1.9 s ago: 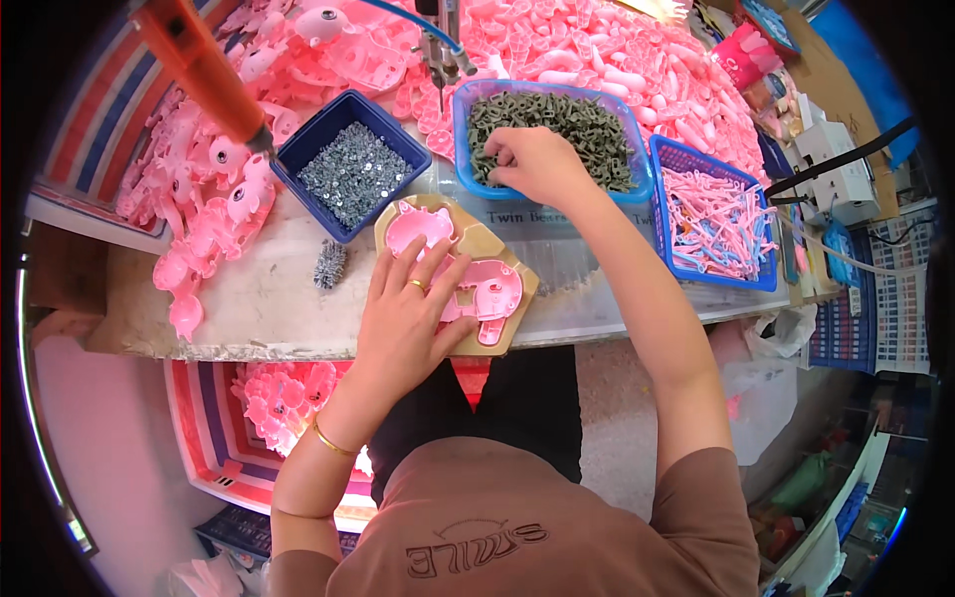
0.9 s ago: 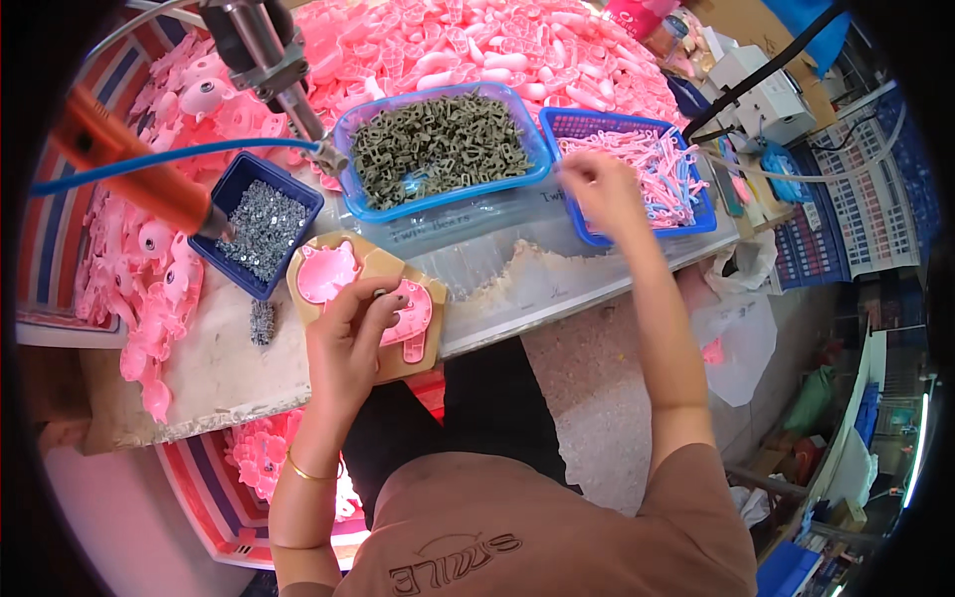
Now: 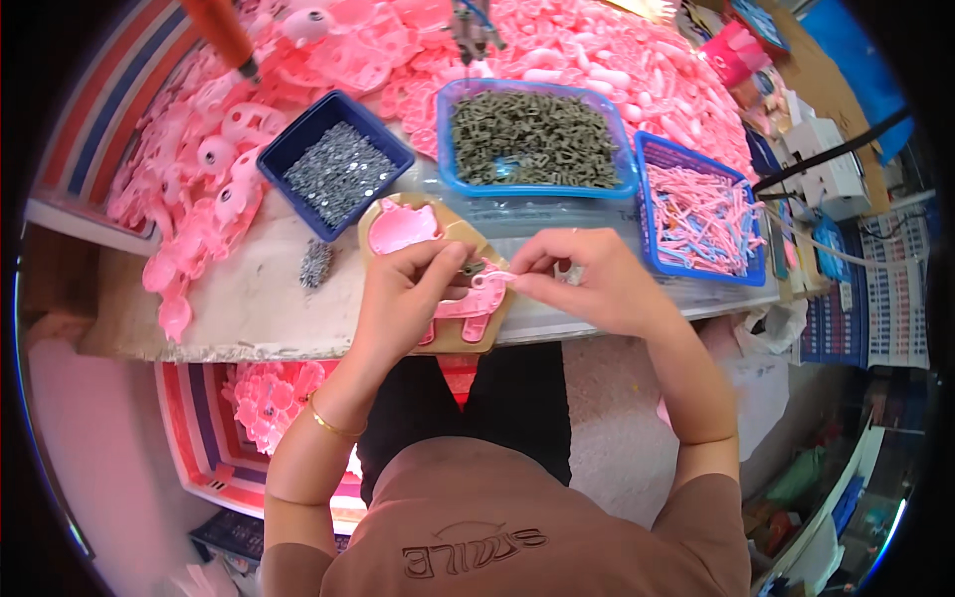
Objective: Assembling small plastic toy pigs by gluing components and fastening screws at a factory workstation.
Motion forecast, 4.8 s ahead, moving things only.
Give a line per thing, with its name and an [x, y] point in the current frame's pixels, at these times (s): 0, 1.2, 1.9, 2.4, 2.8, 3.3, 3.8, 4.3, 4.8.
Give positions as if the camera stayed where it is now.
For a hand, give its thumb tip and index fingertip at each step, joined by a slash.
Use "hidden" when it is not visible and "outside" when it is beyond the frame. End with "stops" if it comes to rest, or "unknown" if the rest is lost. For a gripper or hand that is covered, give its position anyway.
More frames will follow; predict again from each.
orange electric screwdriver: [219, 30] [219, 30] [219, 30] [219, 30] [204, 113] [445, 32] [455, 46] [477, 75] [504, 104]
small dark green plastic connector: [469, 273] [416, 285] stops
thin pink plastic rod: [498, 278] [431, 282] [450, 289] stops
left hand: [453, 247]/[467, 250] [344, 255]/[358, 241] [420, 328]/[424, 293] [422, 326]/[421, 293] [400, 289]/[401, 263] [356, 211]/[342, 198] [404, 228]/[400, 216] [453, 276]/[437, 265] [464, 295]/[449, 274]
right hand: [524, 284]/[522, 270] [432, 297]/[437, 282] [478, 296]/[476, 281] [473, 293]/[482, 286] [172, 180]/[242, 31] [350, 111]/[351, 63] [368, 118]/[365, 92] [364, 160]/[362, 131] [403, 192]/[383, 161]

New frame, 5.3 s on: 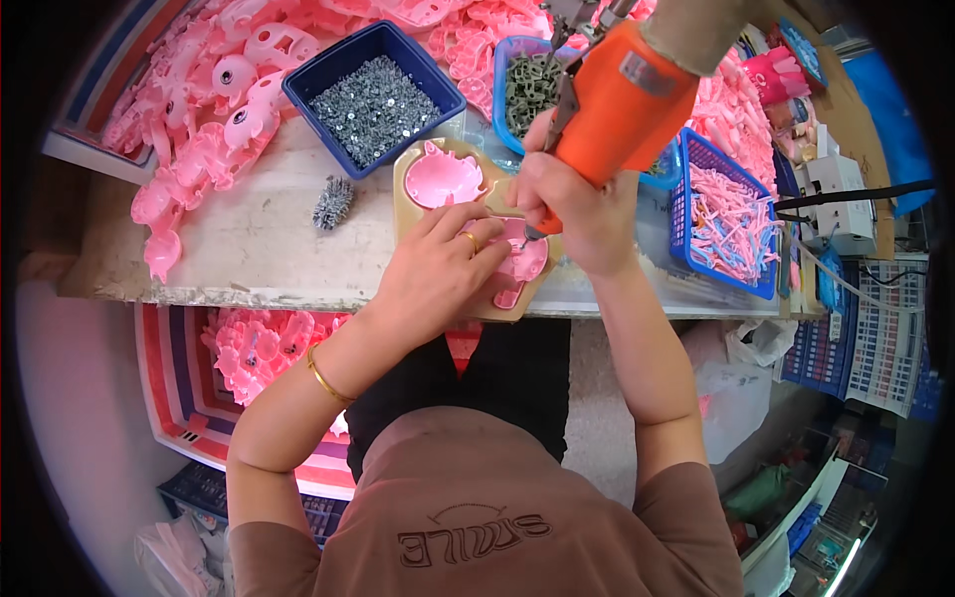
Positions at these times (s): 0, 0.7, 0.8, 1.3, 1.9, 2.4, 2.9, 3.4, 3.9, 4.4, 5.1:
pink toy body shell: [480, 224] [480, 224] [480, 224] [480, 224] [480, 224] [483, 230] [259, 365] hidden hidden hidden hidden
orange electric screwdriver: [615, 119] [538, 68] [499, 54] outside stops
black and metal pneumatic tool with blue hose: [589, 22] [587, 10] [587, 9] [586, 2] [569, 98] [616, 4] outside stops
small round pink plastic piece: hidden hidden hidden hidden hidden hidden hidden hidden [549, 239] [438, 245] [477, 278]
pink toy leg piece: hidden hidden hidden hidden hidden hidden hidden hidden hidden [630, 37] [568, 135]
left hand: [486, 274]/[498, 249] [483, 289]/[493, 251] [472, 286]/[481, 245] [474, 288]/[477, 244] [484, 290]/[486, 243] [447, 284]/[451, 263] [241, 396]/[227, 345] [433, 311]/[449, 267] [533, 312]/[571, 275] [435, 310]/[447, 270] [475, 341]/[487, 304]
right hand: [528, 156]/[524, 144] [489, 138]/[488, 83] [486, 90]/[491, 15] unknown

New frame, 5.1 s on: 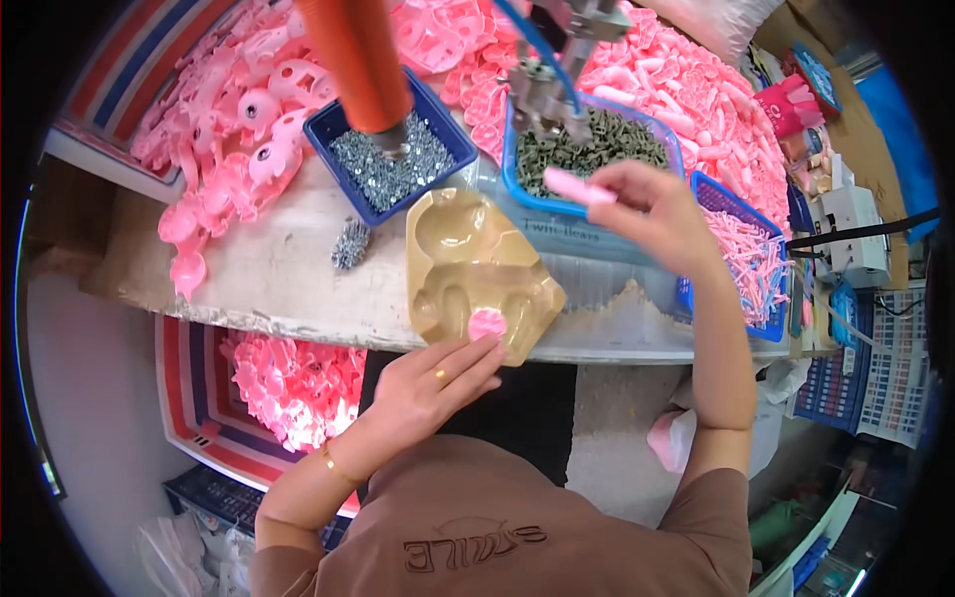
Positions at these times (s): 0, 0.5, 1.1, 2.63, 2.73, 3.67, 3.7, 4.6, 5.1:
pink toy body shell: [257, 176] [257, 176] [270, 158] [480, 278] stops
small dark green plastic connector: hidden hidden hidden hidden hidden hidden hidden [545, 286] [531, 301]
pink toy leg piece: [579, 188] [467, 313] [465, 315] [460, 336] stops
left hand: [481, 382]/[494, 349] [471, 398]/[485, 382] [289, 173]/[275, 137] [431, 286]/[433, 228] [456, 313]/[461, 251] [502, 330]/[514, 281] [502, 329]/[513, 281] [535, 292]/[540, 267] [513, 288]/[523, 280]
right hand: [595, 219]/[592, 190] [473, 345]/[475, 307] [481, 340]/[491, 327] [526, 329]/[525, 245] [534, 333]/[536, 253] [591, 200]/[592, 180] [596, 183]/[597, 165] [550, 302]/[543, 288] [700, 226]/[697, 215]

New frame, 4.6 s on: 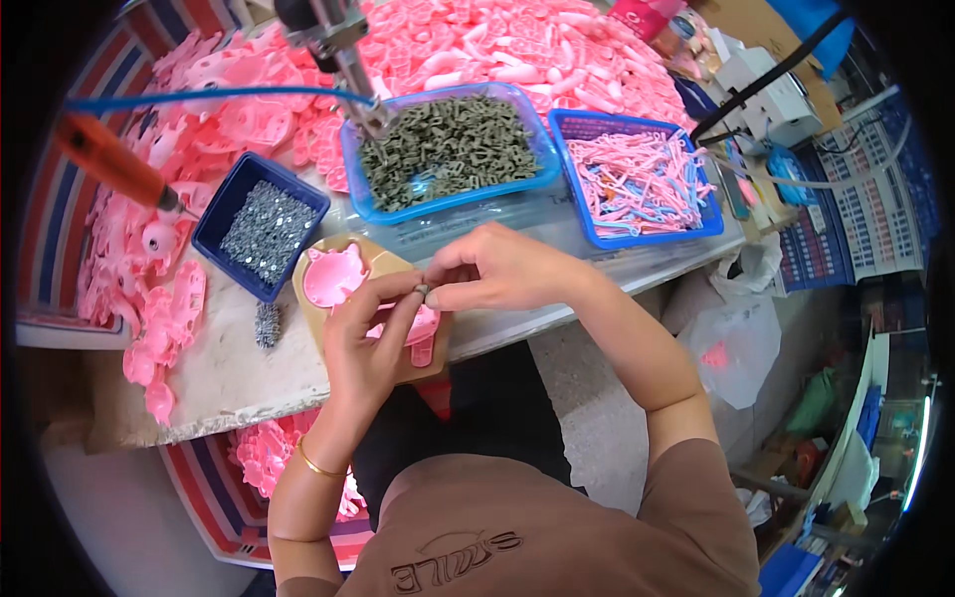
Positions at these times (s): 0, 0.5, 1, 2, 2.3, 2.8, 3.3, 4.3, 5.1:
orange electric screwdriver: [112, 160] [112, 160] [112, 160] [112, 160] [112, 160] [112, 160] [112, 160] [112, 160] [184, 144]
small dark green plastic connector: [422, 291] [415, 311] [405, 318] [396, 309] [401, 329] [361, 327] stops
thin pink plastic rod: hidden hidden [617, 135] [418, 293] [421, 323] [377, 323] [380, 322] stops
left hand: [418, 300]/[415, 275] [395, 306]/[404, 294] [387, 305]/[399, 297] [378, 295]/[389, 298] [388, 310]/[398, 311] [307, 302]/[311, 292] [375, 359]/[366, 330] [350, 333]/[340, 313] [283, 245]/[280, 240]
right hand: [436, 303]/[433, 292] [588, 158]/[581, 148] [611, 140]/[612, 130] [439, 290]/[477, 282] [433, 334]/[415, 315] [386, 333]/[380, 316] [391, 329]/[382, 315] [235, 233]/[224, 174] [138, 190]/[157, 126]

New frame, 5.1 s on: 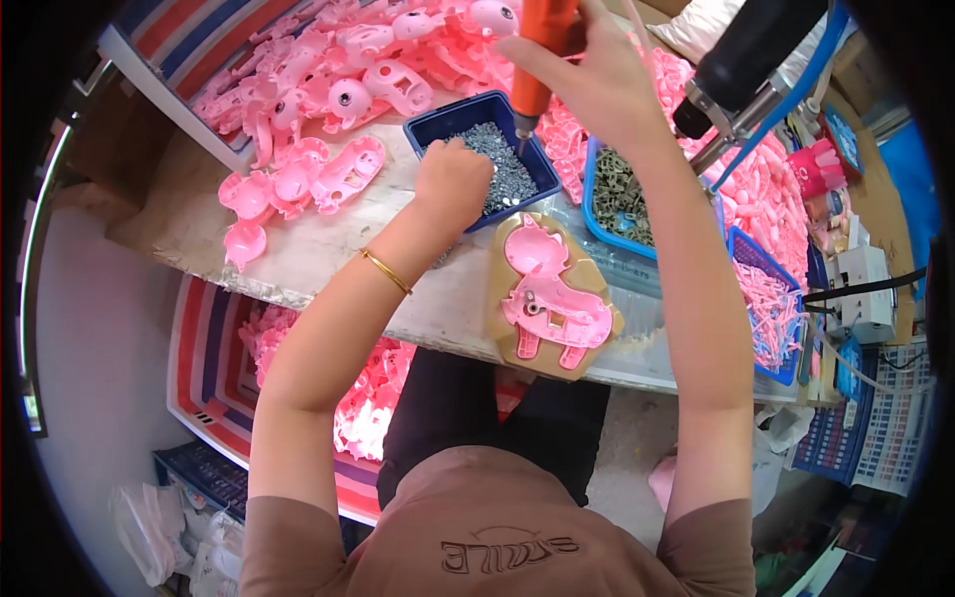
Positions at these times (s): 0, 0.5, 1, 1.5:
orange electric screwdriver: [542, 52] [600, 110] [661, 156] [688, 211]
left hand: [469, 188]/[469, 182] [522, 247]/[517, 240] [559, 300]/[547, 285] [568, 337]/[574, 301]
right hand: [456, 40]/[483, 6] [561, 120]/[547, 114] [585, 199]/[580, 180] [628, 249]/[618, 225]

